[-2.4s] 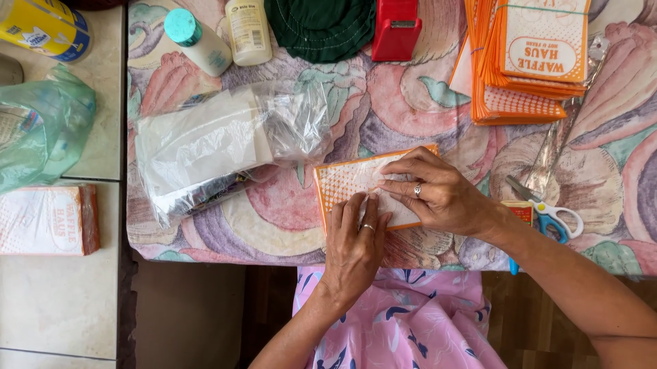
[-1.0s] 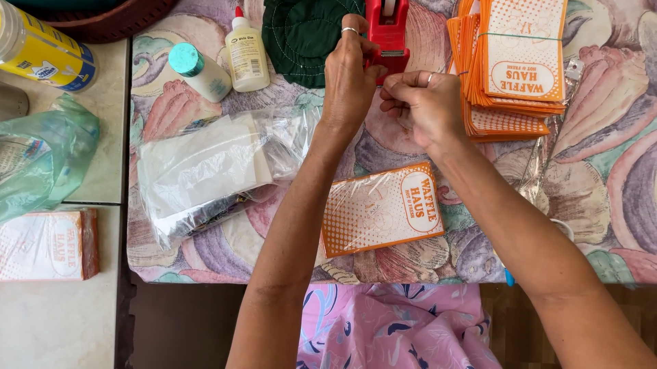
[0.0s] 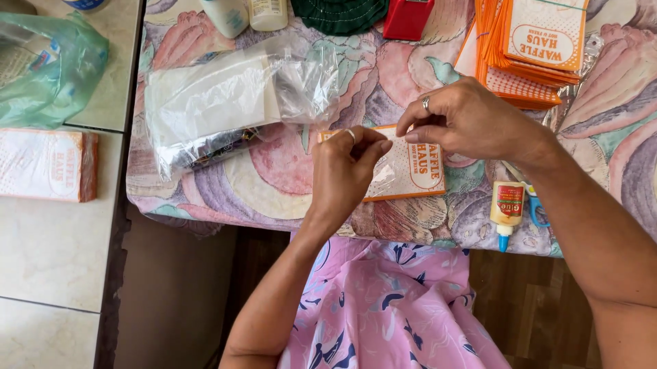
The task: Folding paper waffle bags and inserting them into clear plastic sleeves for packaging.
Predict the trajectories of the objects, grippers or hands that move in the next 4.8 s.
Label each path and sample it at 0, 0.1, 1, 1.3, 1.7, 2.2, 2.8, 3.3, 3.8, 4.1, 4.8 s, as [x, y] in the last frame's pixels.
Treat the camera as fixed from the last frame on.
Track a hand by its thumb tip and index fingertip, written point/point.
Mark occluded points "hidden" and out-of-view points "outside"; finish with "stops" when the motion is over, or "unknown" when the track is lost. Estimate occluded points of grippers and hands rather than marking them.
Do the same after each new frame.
plastic-wrapped pack of waffle bags: [384, 163] [384, 163] [383, 163] [384, 162] [401, 188] [220, 184] [21, 164] [20, 174] stops
clear plastic bag with white sheets: [236, 106] [236, 106] [236, 106] [236, 106] [236, 106] [236, 106] [236, 106] [240, 98] [170, 75] [181, 72] [148, 61]
bundle of orange paper waffle bags: [544, 23] [544, 23] [544, 23] [544, 23] [544, 23] [544, 23] [544, 23] [544, 23] [544, 23] [544, 23] [543, 7]
piece of clear tape: [397, 140] [392, 150] [380, 159] hidden hidden hidden hidden hidden hidden hidden hidden
left hand: [390, 142]/[386, 149] [381, 153]/[379, 152] [368, 163]/[348, 144] [329, 172]/[313, 168] [352, 199]/[322, 180] [180, 230]/[138, 230] [91, 153]/[30, 155] [230, 109]/[238, 85] [103, 88]/[157, 66] [215, 126]/[222, 73] [160, 120]/[169, 100]
right hand: [408, 141]/[400, 134] [399, 145]/[385, 130] [385, 156]/[388, 135] [424, 130]/[430, 113] [427, 166]/[432, 144] [289, 208]/[281, 178] outside/[140, 295] [364, 157]/[366, 139] unknown

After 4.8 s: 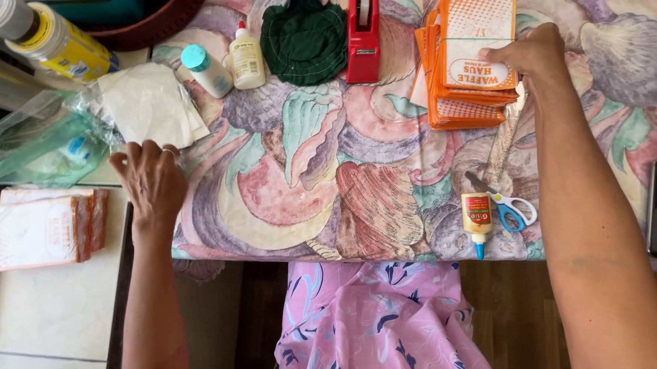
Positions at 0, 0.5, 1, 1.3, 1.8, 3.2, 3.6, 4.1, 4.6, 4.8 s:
clear plastic bag with white sheets: [149, 123] [155, 143] [155, 143] [155, 143] [155, 143] [150, 117] [157, 122] stops
bundle of orange paper waffle bags: [478, 43] [400, 103] [364, 222] [354, 256] [368, 166] [368, 166] [368, 166] [365, 178] [361, 181] [360, 176]
green rubber band: [478, 39] [404, 105] [391, 171] [481, 130] [367, 141] hidden hidden hidden hidden hidden
left hand: [160, 170]/[167, 153] [368, 142]/[348, 119] [353, 236]/[351, 190] [333, 254]/[338, 200] [282, 202]/[280, 211] [172, 163]/[148, 148] [192, 184]/[152, 173] [348, 165]/[329, 123] [332, 175]/[323, 143] [328, 183]/[310, 152]
right hand: [480, 53]/[518, 43] [417, 115]/[441, 86] [450, 149]/[450, 156] [474, 136]/[475, 141] [337, 158]/[338, 161] [205, 161]/[185, 145] [258, 180]/[246, 160] [382, 209]/[408, 170] [390, 206]/[421, 161] [421, 197]/[436, 163]

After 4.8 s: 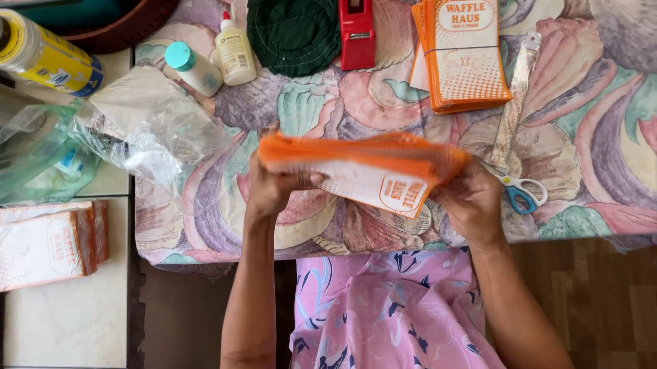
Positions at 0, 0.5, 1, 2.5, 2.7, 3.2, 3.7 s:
bundle of orange paper waffle bags: [361, 169] [366, 171] [364, 173] [378, 196] [388, 185] [395, 187] [401, 186]
left hand: [329, 180]/[308, 149] [343, 189]/[321, 136] [342, 200]/[321, 134] [363, 215]/[359, 215] [365, 232]/[366, 233] [381, 229]/[371, 200] [396, 232]/[380, 205]
right hand: [427, 188]/[440, 150] [417, 183]/[409, 144] [423, 169]/[417, 160] [406, 236]/[406, 223] [425, 229]/[423, 212] [426, 225]/[427, 207] [436, 223]/[441, 220]

